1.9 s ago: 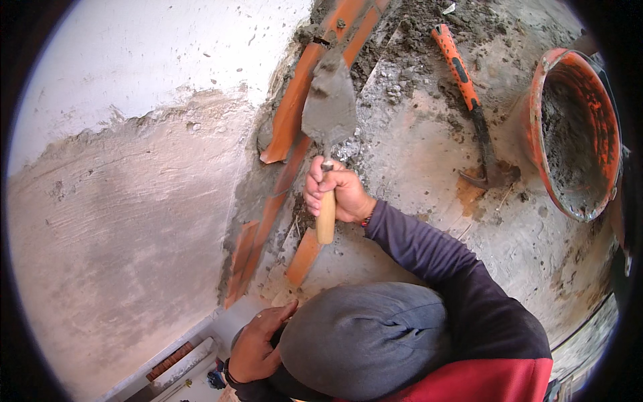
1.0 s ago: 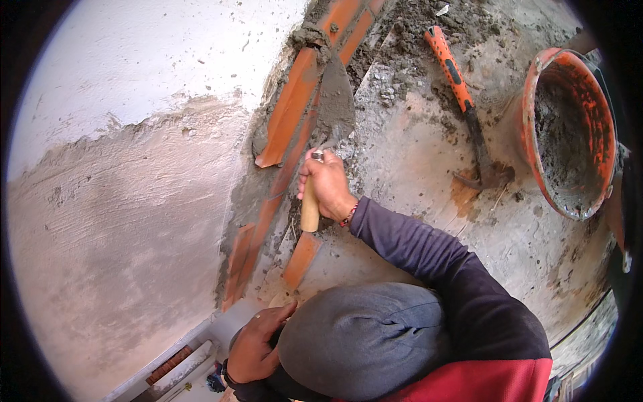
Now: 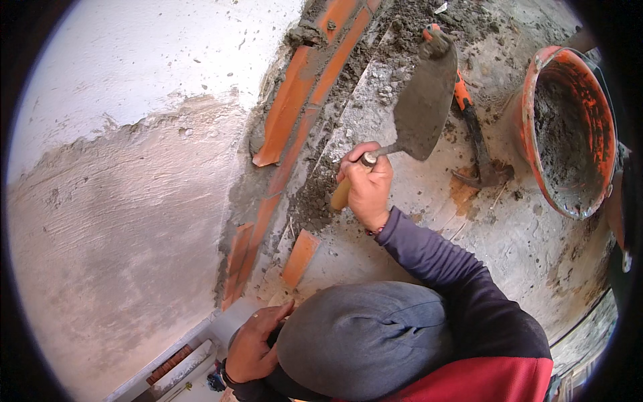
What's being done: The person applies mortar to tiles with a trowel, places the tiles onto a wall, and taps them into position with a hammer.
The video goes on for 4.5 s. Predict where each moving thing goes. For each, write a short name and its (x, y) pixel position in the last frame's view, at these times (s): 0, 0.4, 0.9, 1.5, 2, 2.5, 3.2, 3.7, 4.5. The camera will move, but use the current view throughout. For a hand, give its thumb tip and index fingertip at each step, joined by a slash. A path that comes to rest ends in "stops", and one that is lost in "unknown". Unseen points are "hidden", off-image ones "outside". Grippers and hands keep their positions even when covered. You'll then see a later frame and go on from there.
wooden-handled trowel: (414, 133) (372, 110) (341, 102) (371, 75) (365, 86) (339, 107) (348, 89) (337, 107) (362, 61)
left hand: (292, 338)/(289, 304) (293, 337)/(290, 302) (293, 335)/(290, 301) (301, 347)/(294, 303) (307, 368)/(306, 316) (306, 380)/(305, 329) (311, 379)/(309, 329) unknown
right hand: (345, 163)/(347, 158) (341, 150)/(342, 147) (309, 139)/(312, 136) (367, 125)/(379, 120) (401, 80)/(393, 116) (354, 114)/(369, 145) (359, 100)/(374, 129) (351, 114)/(371, 142) (374, 99)/(385, 112)

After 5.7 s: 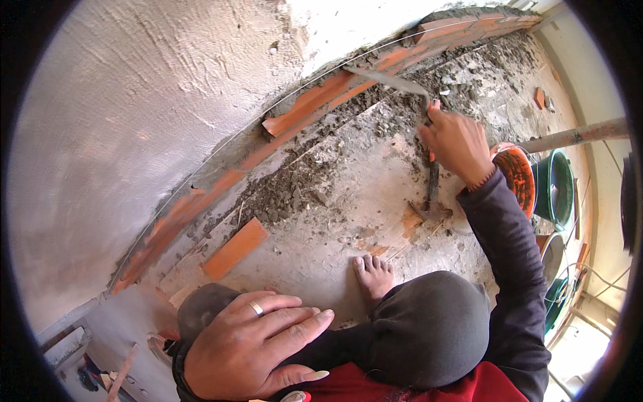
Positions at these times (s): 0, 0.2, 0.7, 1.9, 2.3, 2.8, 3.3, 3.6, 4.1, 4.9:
wooden-handled trowel: (408, 86) (424, 86) (381, 115) (378, 137) (335, 118) (334, 130) (330, 118) (331, 123) (331, 113) (331, 132)
left hand: (326, 374)/(325, 315) (327, 375)/(323, 315) (329, 376)/(321, 314) (316, 367)/(307, 306) (280, 346)/(267, 294) (272, 332)/(262, 282) (273, 334)/(260, 281) (272, 332)/(259, 280) (271, 335)/(261, 283) (278, 341)/(262, 290)
right hand: (424, 128)/(440, 130) (433, 118)/(441, 127) (403, 114)/(397, 136) (382, 152)/(369, 164) (329, 134)/(319, 147) (336, 141)/(330, 158) (335, 126)/(330, 146) (337, 132)/(331, 152) (337, 126)/(328, 148) (340, 144)/(331, 162)

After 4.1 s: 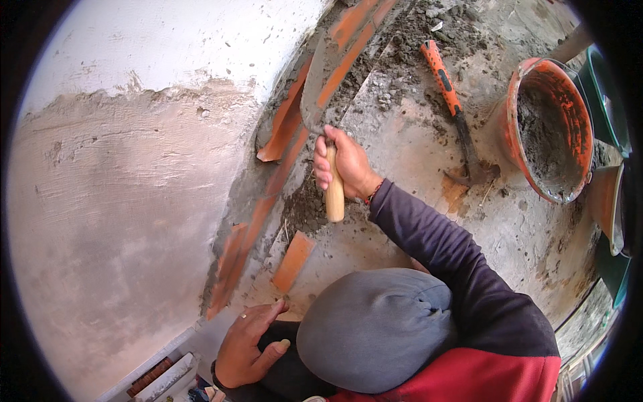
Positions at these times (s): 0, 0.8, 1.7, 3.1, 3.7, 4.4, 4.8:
wooden-handled trowel: (312, 117) (327, 131) (321, 148) (314, 128) (367, 44) (318, 136) (354, 67)
left hand: (289, 344)/(281, 301) (294, 350)/(282, 307) (309, 397)/(310, 350) (316, 401)/(317, 354) (324, 396)/(319, 346) (314, 400)/(314, 351) outside/(304, 363)
right hand: (326, 125)/(325, 152) (342, 139)/(340, 160) (336, 154)/(352, 171) (345, 115)/(370, 112) (392, 34)/(410, 31) (328, 133)/(346, 152) (368, 64)/(379, 83)

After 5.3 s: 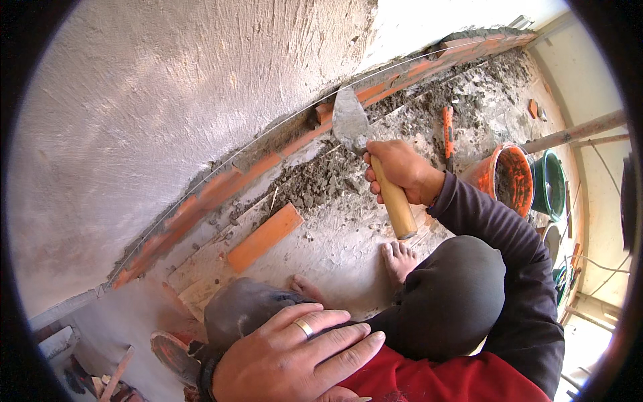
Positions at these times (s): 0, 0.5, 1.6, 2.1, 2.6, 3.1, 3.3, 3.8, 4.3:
wooden-handled trowel: (356, 138) (372, 152) (515, 266) (471, 200) (394, 120) (379, 109) (385, 107) (385, 98) (387, 105)
left hand: outside/(375, 338) outside/(383, 346) (399, 279)/(392, 243) (354, 277)/(330, 262) (340, 289)/(317, 275) (294, 308)/(277, 300) (301, 301)/(286, 292) (307, 290)/(291, 282) (305, 304)/(287, 293)
right hand: (365, 144)/(365, 162) (382, 167)/(398, 185) (500, 292)/(504, 289) (410, 249)/(415, 245) (379, 135)/(372, 137) (355, 109)/(348, 114) (359, 102)/(351, 110) (360, 106)/(350, 109) (357, 121)/(353, 124)

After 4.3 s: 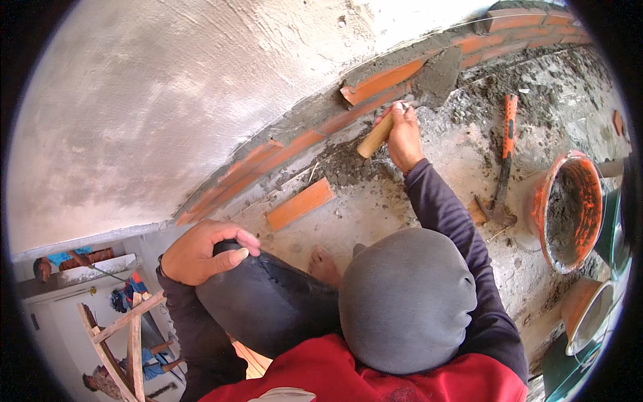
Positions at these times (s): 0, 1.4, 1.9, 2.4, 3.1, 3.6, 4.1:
wooden-handled trowel: (428, 88) (534, 279) (564, 325) (523, 81) (492, 69) (469, 73) (605, 236)
left hand: (246, 257)/(252, 248) (354, 190)/(349, 180) (357, 147)/(359, 134) (346, 172)/(349, 153) (317, 181)/(324, 158) (316, 184)/(324, 161) (320, 167)/(329, 149)
right hand: (394, 105)/(390, 108) (514, 302)/(524, 299) (532, 343)/(539, 336) (512, 116)/(513, 120) (482, 87)/(477, 93) (477, 86)/(463, 92) (574, 271)/(571, 269)

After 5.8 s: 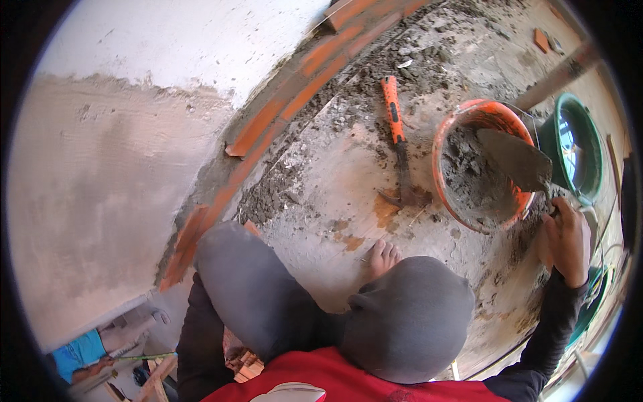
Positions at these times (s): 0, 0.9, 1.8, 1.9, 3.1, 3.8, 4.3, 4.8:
wooden-handled trowel: (532, 171) (547, 187) (569, 274) (566, 265) (441, 134) (295, 112) (320, 77) (347, 68)
left hand: (197, 237)/(231, 225) (230, 246)/(261, 276) (323, 248)/(323, 255) (322, 246)/(322, 253) (332, 238)/(331, 233) (350, 239)/(351, 233) (351, 241)/(353, 233) (402, 241)/(412, 247)
right hand: (551, 222)/(558, 207) (564, 207)/(570, 202) (570, 279)/(573, 284) (568, 275)/(571, 279) (485, 175)/(495, 174) (309, 90)/(334, 100) (334, 49)/(365, 56) (362, 52)/(393, 54)

